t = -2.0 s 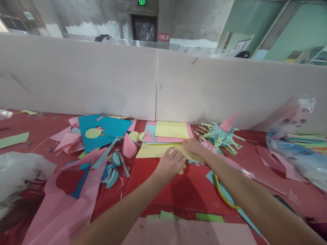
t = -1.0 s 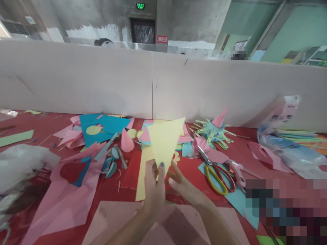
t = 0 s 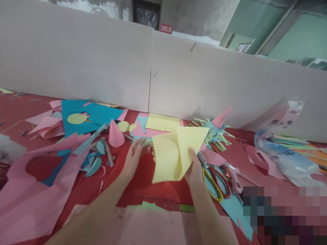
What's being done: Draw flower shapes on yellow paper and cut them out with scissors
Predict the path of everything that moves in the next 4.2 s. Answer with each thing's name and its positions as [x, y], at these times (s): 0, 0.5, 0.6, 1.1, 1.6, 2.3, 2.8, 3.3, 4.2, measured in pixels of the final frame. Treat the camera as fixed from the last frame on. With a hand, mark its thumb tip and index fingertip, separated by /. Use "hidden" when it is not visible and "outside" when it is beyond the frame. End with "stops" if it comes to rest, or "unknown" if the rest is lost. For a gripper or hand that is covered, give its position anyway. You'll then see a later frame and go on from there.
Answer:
large yellow paper sheet: [176, 151] [168, 185] [169, 184] [167, 163] [167, 154] [161, 162] [157, 144] [160, 147] [169, 135]
left hand: [142, 145]/[143, 139] [154, 155]/[158, 150] [155, 157]/[159, 153] [150, 149]/[151, 141] [146, 147]/[147, 142] [139, 141]/[144, 140] [153, 152]/[155, 147] [155, 157]/[157, 150] [158, 155]/[158, 155]
right hand: [190, 150]/[185, 144] [177, 163]/[170, 156] [177, 162]/[171, 155] [184, 162]/[179, 150] [185, 156]/[181, 151] [188, 155]/[186, 155] [182, 158]/[175, 152] [176, 157]/[175, 154] [179, 156]/[180, 150]

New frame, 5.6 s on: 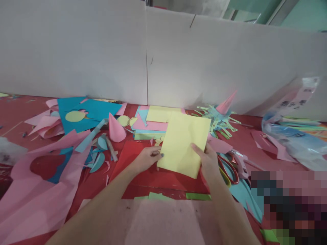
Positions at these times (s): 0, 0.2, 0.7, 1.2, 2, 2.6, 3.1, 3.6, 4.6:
large yellow paper sheet: [184, 144] [184, 142] [179, 133] stops
left hand: [165, 155]/[169, 151] [163, 152]/[165, 153] [162, 149]/[163, 146] [163, 151]/[164, 147] [163, 150]/[164, 147] [163, 150]/[160, 152] stops
right hand: [193, 144]/[193, 137] [192, 144]/[193, 136] [182, 152]/[183, 144] [183, 151]/[185, 144] stops

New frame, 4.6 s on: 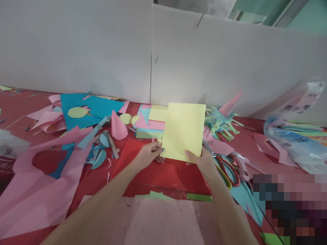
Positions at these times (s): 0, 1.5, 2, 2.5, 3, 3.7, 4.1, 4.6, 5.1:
large yellow paper sheet: [183, 132] [184, 132] [179, 127] [180, 129] [182, 131] [187, 135] stops
right hand: [187, 150]/[188, 145] [186, 150]/[188, 144] [190, 146]/[188, 142] [186, 148]/[185, 144] [194, 147]/[191, 140] [189, 149]/[190, 144] [189, 150]/[190, 144] [191, 152]/[190, 146] [193, 152]/[191, 143]

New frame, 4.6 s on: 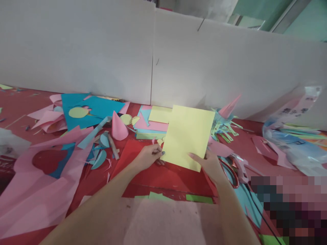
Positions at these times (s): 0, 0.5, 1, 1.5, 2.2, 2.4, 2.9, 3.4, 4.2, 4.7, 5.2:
large yellow paper sheet: [187, 137] [186, 138] [189, 143] [193, 142] [185, 134] [186, 133] [187, 133] [186, 133] [185, 133] [185, 133] [189, 132]
right hand: [191, 154]/[190, 147] [193, 153]/[191, 145] [196, 153]/[193, 144] [198, 152]/[198, 144] [190, 153]/[189, 150] [190, 152]/[190, 150] [191, 153]/[190, 151] [191, 153]/[190, 150] [191, 153]/[189, 149] [191, 153]/[190, 150] [195, 154]/[192, 152]

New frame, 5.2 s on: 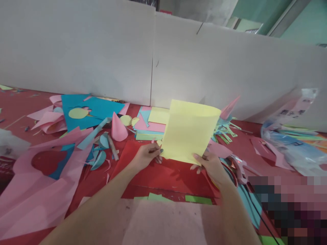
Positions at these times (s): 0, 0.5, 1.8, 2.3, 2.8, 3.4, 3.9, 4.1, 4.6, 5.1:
large yellow paper sheet: [188, 133] [188, 133] [186, 140] [190, 137] [193, 139] [191, 138] stops
right hand: [194, 155]/[191, 153] [192, 158]/[188, 156] [196, 153]/[193, 159] [192, 154]/[190, 147] [192, 155]/[193, 143] [192, 154]/[189, 149] stops

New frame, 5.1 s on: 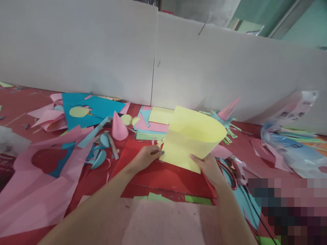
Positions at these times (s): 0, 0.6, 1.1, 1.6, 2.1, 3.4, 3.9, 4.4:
large yellow paper sheet: [191, 138] [190, 138] [190, 138] [189, 138] [188, 137] [189, 149] [191, 151] [192, 152]
left hand: [163, 152]/[160, 158] [163, 152]/[160, 158] [164, 153]/[160, 158] [163, 153]/[160, 158] [165, 151]/[160, 157] [167, 156]/[160, 162] stops
right hand: [192, 155]/[189, 149] [191, 156]/[190, 148] [192, 156]/[190, 147] [191, 155]/[189, 147] [189, 155]/[188, 148] [202, 150]/[196, 143] [207, 148]/[208, 140] [213, 147]/[213, 140]

